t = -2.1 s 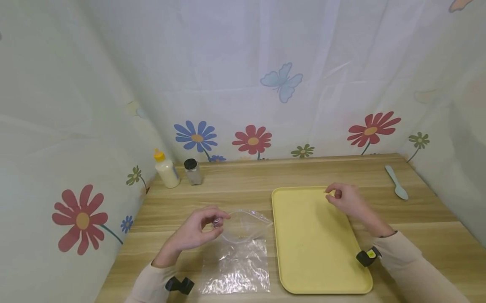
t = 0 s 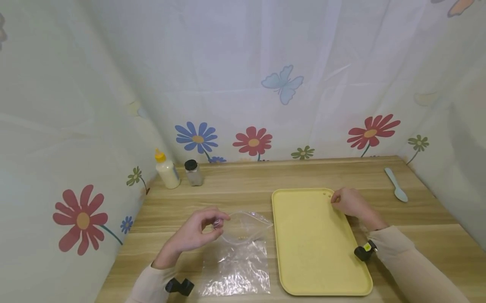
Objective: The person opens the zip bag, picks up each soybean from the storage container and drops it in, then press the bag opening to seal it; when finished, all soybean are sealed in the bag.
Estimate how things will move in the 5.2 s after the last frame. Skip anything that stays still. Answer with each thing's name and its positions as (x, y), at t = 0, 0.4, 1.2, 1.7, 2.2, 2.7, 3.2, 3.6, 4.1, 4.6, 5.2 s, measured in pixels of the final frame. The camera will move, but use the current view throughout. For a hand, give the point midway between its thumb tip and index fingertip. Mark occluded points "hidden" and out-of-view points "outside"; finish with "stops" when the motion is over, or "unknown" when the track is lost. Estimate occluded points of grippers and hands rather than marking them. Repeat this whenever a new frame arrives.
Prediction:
soybean: (332, 201) (332, 202) (326, 200) (317, 199) (307, 199) (297, 201) (287, 203) (278, 204) (270, 208) (260, 214) hidden
right hand: (325, 202) (325, 203) (319, 199) (311, 198) (301, 199) (291, 202) (282, 203) (274, 204) (265, 209) (256, 215) (262, 211)

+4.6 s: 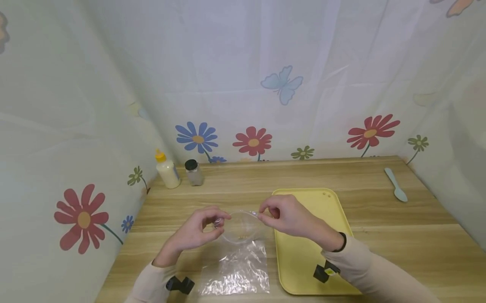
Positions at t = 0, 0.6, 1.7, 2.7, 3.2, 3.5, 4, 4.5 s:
right hand: (255, 215) (261, 211) (287, 195) (302, 192) (306, 191) (308, 191) (315, 193) (319, 194)

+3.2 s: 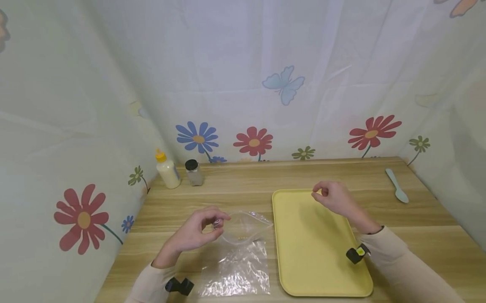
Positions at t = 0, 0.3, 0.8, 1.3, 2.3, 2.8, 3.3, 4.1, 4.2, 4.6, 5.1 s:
right hand: (306, 192) (309, 192) (315, 194) (320, 194) (323, 196) (325, 196) (326, 197) (326, 198) (326, 198) (324, 197) (321, 196)

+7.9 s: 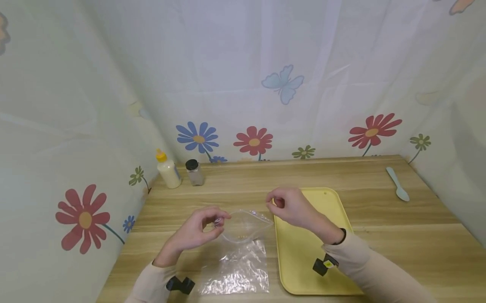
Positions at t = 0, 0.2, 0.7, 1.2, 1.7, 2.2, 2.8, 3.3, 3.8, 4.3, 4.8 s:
soybean: (267, 203) (263, 205) (254, 212) hidden hidden hidden hidden hidden hidden hidden hidden
right hand: (262, 203) (258, 206) (250, 213) (252, 211) (262, 206) (273, 199) (285, 195) (298, 192) (308, 190) (314, 190) (321, 190)

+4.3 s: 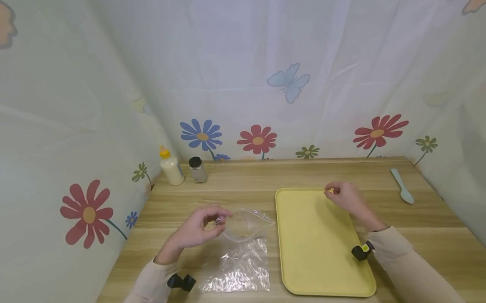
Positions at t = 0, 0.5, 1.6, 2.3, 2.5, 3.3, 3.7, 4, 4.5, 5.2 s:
soybean: (329, 193) (329, 193) (328, 193) (329, 193) (329, 194) (318, 191) (309, 193) (303, 195) (294, 197) (279, 204)
right hand: (318, 190) (325, 190) (321, 191) (322, 193) (322, 193) (311, 191) (302, 193) (297, 194) (288, 196) (273, 204)

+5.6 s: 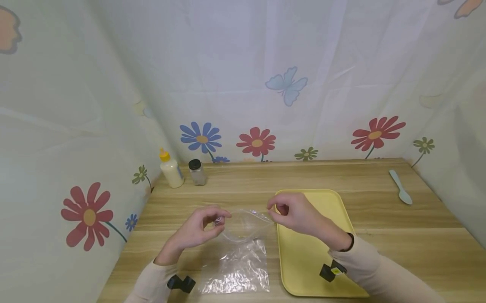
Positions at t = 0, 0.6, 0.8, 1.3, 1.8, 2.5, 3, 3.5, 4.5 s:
clear plastic zip bag: (239, 252) (239, 251) (239, 250) (244, 245) (242, 236) (245, 232) (244, 235) (244, 234) (242, 238)
left hand: (223, 221) (222, 220) (222, 220) (215, 218) (205, 212) (217, 203) (256, 201) (259, 204) (215, 217)
right hand: (263, 211) (259, 217) (260, 222) (262, 213) (268, 203) (269, 203) (267, 204) (267, 204) (273, 214)

